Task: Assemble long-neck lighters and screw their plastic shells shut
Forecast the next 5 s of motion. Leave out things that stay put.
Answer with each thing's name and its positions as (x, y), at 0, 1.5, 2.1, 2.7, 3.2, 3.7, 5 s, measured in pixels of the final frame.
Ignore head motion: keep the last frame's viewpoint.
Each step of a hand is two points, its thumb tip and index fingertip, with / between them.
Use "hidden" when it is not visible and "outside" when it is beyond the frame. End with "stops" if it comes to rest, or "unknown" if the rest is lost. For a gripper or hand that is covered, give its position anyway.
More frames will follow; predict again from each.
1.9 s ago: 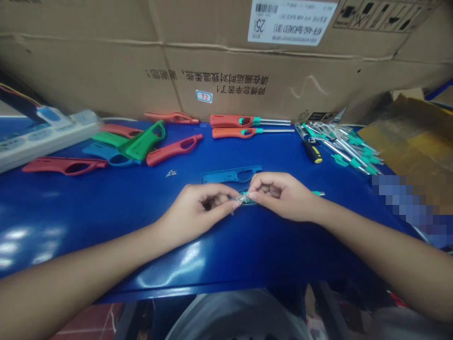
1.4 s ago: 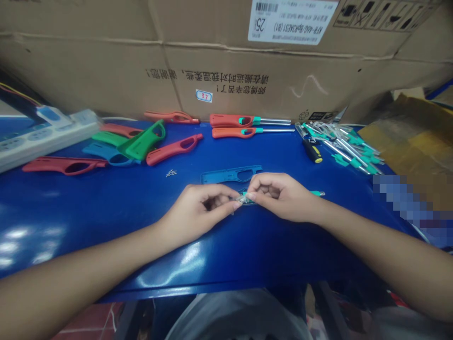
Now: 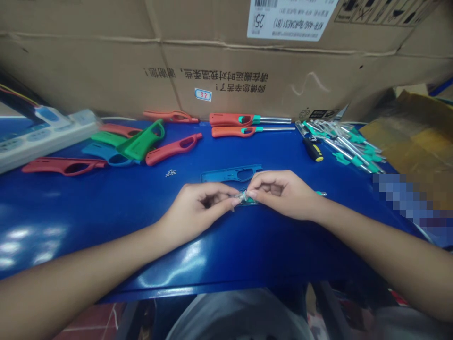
left hand: (240, 202)/(240, 197) (241, 199)/(240, 196) (240, 200)/(240, 196) (239, 200)/(240, 197) (232, 201)/(234, 199) (225, 209)/(228, 203) (224, 208)/(226, 206)
right hand: (247, 196)/(249, 198) (246, 194)/(249, 197) (249, 192)/(250, 196) (247, 193)/(248, 197) (247, 189)/(246, 190) (250, 188)/(246, 190) (245, 219)/(230, 202)

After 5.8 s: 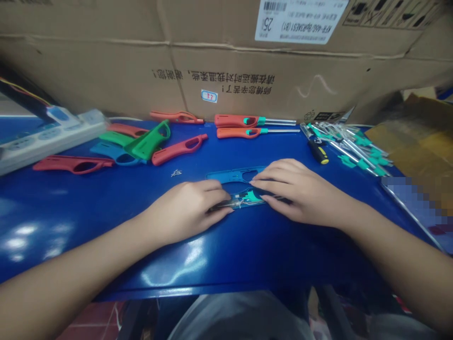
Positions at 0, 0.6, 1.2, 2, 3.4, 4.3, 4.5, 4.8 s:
blue plastic shell half: (236, 176) (236, 176) (236, 176) (236, 176) (236, 176) (249, 174) (251, 169) (249, 176)
left hand: (230, 210)/(231, 205) (231, 208)/(229, 207) (234, 213)/(238, 202) (231, 211)/(251, 205) (232, 211)/(252, 203) (231, 210)/(250, 203) (231, 207)/(250, 197) (226, 190)/(240, 169)
right hand: (265, 198)/(249, 187) (261, 217)/(237, 203) (265, 201)/(264, 203) (272, 198)/(271, 202) (273, 201)/(268, 206) (269, 184)/(268, 184) (270, 176)/(271, 175) (269, 175)/(271, 174)

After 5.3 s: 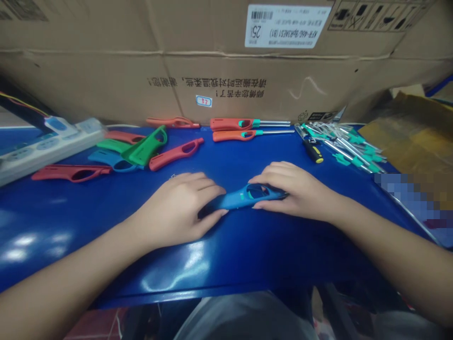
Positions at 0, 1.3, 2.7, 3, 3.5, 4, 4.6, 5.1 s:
blue long-neck lighter body with green trigger: (246, 198) (245, 195) (249, 189) (247, 198) (245, 201) (244, 196) (233, 182) (234, 194)
blue plastic shell half: (237, 198) (237, 195) (240, 187) (237, 199) (236, 201) (236, 196) (224, 183) (224, 195)
left hand: (224, 210)/(226, 197) (225, 204)/(230, 192) (232, 203)/(236, 177) (234, 212)/(232, 196) (232, 213)/(228, 201) (230, 207)/(233, 193) (218, 194)/(219, 179) (226, 205)/(227, 201)
right hand: (255, 208)/(250, 188) (259, 200)/(250, 191) (263, 185)/(262, 192) (254, 213)/(244, 196) (261, 206)/(251, 198) (256, 200)/(257, 195) (273, 178)/(270, 176) (260, 194)/(253, 191)

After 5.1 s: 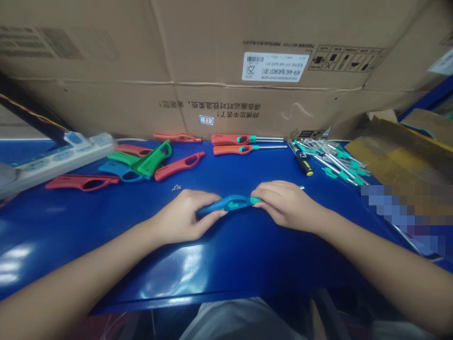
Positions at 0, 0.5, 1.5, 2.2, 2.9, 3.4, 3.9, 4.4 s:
blue long-neck lighter body with green trigger: (232, 203) (232, 207) (250, 200) (259, 209) (254, 211) (259, 209) stops
blue plastic shell half: (224, 204) (225, 208) (242, 200) (252, 210) (248, 213) (252, 210) stops
black and yellow screwdriver: (302, 162) (302, 162) (302, 159) (219, 166) (175, 179) (208, 167) (218, 164) (220, 164)
left hand: (225, 213)/(226, 210) (227, 216)/(228, 213) (226, 212)/(232, 195) (231, 227)/(243, 206) (228, 227)/(236, 214) (203, 193)/(200, 190) (183, 183)/(185, 178) (176, 184)/(181, 185)
right hand: (256, 204)/(250, 201) (253, 206)/(252, 207) (295, 164)/(307, 155) (228, 167)/(225, 158) (196, 183)/(191, 174) (215, 161)/(217, 160) (230, 154)/(227, 158) (231, 153)/(229, 158)

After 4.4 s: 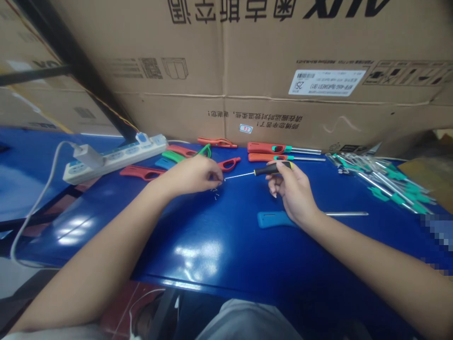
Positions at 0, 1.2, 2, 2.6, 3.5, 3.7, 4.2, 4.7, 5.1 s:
black and yellow screwdriver: (267, 170) (269, 169) (311, 175) (312, 176) (323, 183) (327, 180) (328, 185) (326, 187) (323, 188)
small metal screw: hidden hidden (261, 191) (264, 191) (267, 214) (267, 211) (264, 212) (267, 214) (266, 218)
left hand: (218, 183)/(221, 185) (210, 193)/(223, 184) (269, 197)/(267, 197) (269, 197)/(268, 199) (272, 218)/(269, 221) (272, 215)/(269, 218) (268, 214)/(268, 217) (271, 224)/(271, 212) (266, 228)/(276, 211)
right hand: (276, 161)/(270, 165) (279, 158)/(274, 164) (328, 160)/(315, 167) (326, 161)/(316, 168) (331, 173)/(321, 167) (319, 181)/(340, 144) (299, 199)/(330, 160) (296, 203)/(323, 164) (297, 201)/(318, 164)

